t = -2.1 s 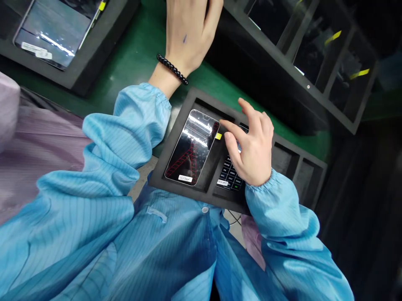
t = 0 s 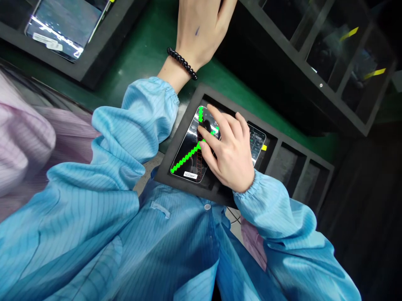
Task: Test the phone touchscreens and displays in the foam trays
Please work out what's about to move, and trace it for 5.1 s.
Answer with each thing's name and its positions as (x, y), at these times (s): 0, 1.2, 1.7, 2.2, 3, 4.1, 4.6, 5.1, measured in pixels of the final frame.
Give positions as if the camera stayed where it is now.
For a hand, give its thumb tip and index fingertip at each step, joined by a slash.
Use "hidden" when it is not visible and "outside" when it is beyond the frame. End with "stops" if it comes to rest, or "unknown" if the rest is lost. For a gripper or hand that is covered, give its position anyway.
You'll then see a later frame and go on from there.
right hand: (200, 141)/(198, 130) (304, 184)/(290, 168) (261, 171)/(257, 157) (249, 165)/(257, 146) (270, 157)/(260, 145) (265, 165)/(256, 154) (263, 172)/(253, 162) (274, 178)/(268, 166)

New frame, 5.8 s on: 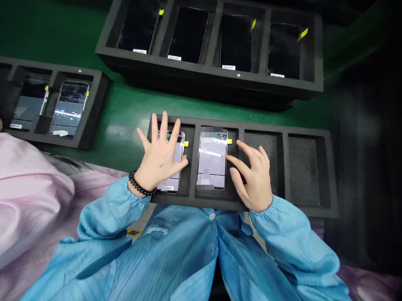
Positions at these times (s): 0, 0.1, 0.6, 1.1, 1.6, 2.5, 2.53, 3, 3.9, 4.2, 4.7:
left hand: (185, 157)/(178, 122) (184, 155)/(176, 119) (186, 158)/(158, 115) (162, 186)/(165, 158) (165, 168)/(169, 137) (148, 176)/(131, 148) (149, 178)/(131, 151) (158, 185)/(137, 156) (161, 185)/(140, 154) (155, 185)/(137, 154) (157, 185)/(137, 153)
right hand: (232, 168)/(226, 157) (234, 168)/(227, 157) (239, 169)/(232, 157) (219, 175)/(213, 158) (231, 159)/(225, 151) (221, 191)/(214, 177) (218, 194)/(211, 179) (205, 204)/(200, 182) (205, 201)/(200, 181) (207, 202)/(206, 175) (207, 201)/(208, 175)

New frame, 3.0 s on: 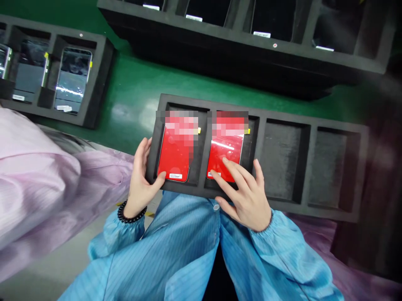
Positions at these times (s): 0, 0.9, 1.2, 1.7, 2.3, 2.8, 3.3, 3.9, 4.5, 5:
smartphone with lit test screen: (225, 150) (225, 150) (225, 150) (225, 150) (225, 150) (225, 150) (230, 157) (238, 187) (238, 202) (249, 206)
clear screen film with yellow tab: (225, 150) (225, 150) (225, 150) (225, 150) (225, 150) (225, 150) (230, 157) (238, 187) (251, 205) (253, 216)
left hand: (167, 172)/(146, 139) (170, 172)/(149, 138) (164, 172)/(146, 137) (166, 172)/(147, 136) (164, 169)/(150, 135) (204, 162)/(213, 135) (201, 156)/(204, 126) (227, 167)/(281, 206) (224, 180)/(279, 229) unknown
right hand: (216, 196)/(212, 173) (216, 193)/(212, 172) (218, 194)/(222, 167) (219, 194)/(224, 166) (244, 174)/(246, 143) (249, 124)/(243, 113) (258, 122)/(240, 129) (319, 169)/(304, 172) (344, 297)/(307, 264) outside/(311, 273)

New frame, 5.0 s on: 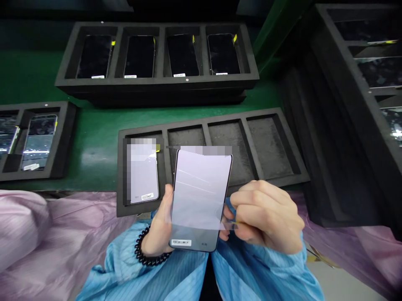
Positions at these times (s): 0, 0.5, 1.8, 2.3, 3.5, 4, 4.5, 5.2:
smartphone with lit test screen: (143, 171) (143, 171) (143, 171) (144, 170) (194, 200) (197, 205) (208, 198) (207, 190)
smartphone with lit test screen: (203, 195) (209, 194) (171, 153) (191, 158) stops
clear screen film with yellow tab: (143, 171) (143, 171) (143, 171) (144, 170) (195, 189) (195, 225) (198, 216) (184, 149)
clear screen film with yellow tab: (200, 201) (205, 199) (171, 153) (191, 158) stops
right hand: (235, 234)/(228, 223) (208, 172)/(209, 178) (266, 152)/(252, 151) (256, 152)/(243, 150) (221, 218)/(220, 216) (231, 250)/(227, 242) (213, 168)/(211, 179) (228, 146)/(208, 141)

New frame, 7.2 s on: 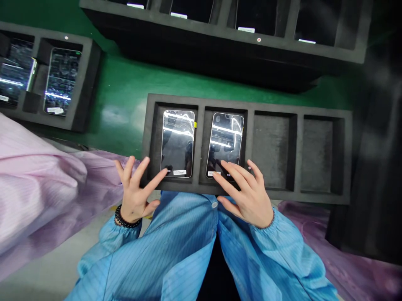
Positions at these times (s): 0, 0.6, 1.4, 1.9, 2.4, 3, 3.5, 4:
left hand: (159, 203)/(165, 172) (158, 207)/(160, 177) (157, 207)/(158, 173) (157, 207)/(158, 174) (158, 205)/(161, 172) (178, 164)/(198, 140) (180, 159)/(190, 146) (172, 155)/(176, 123)
right hand: (218, 194)/(214, 175) (219, 197)/(215, 173) (221, 197)/(224, 170) (221, 199)/(222, 169) (227, 199)/(221, 172) (252, 158)/(243, 150) (245, 156)/(237, 148) (262, 159)/(254, 140)

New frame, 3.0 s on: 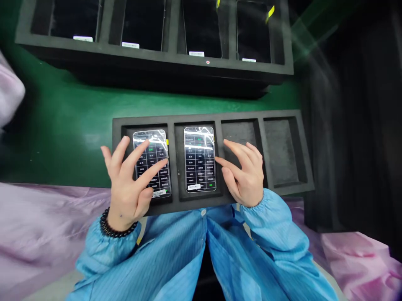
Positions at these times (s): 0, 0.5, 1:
left hand: (148, 189)/(166, 159) (152, 181)/(163, 164) (141, 180)/(141, 146)
right hand: (223, 166)/(215, 159) (218, 164)/(210, 157) (231, 165)/(221, 148)

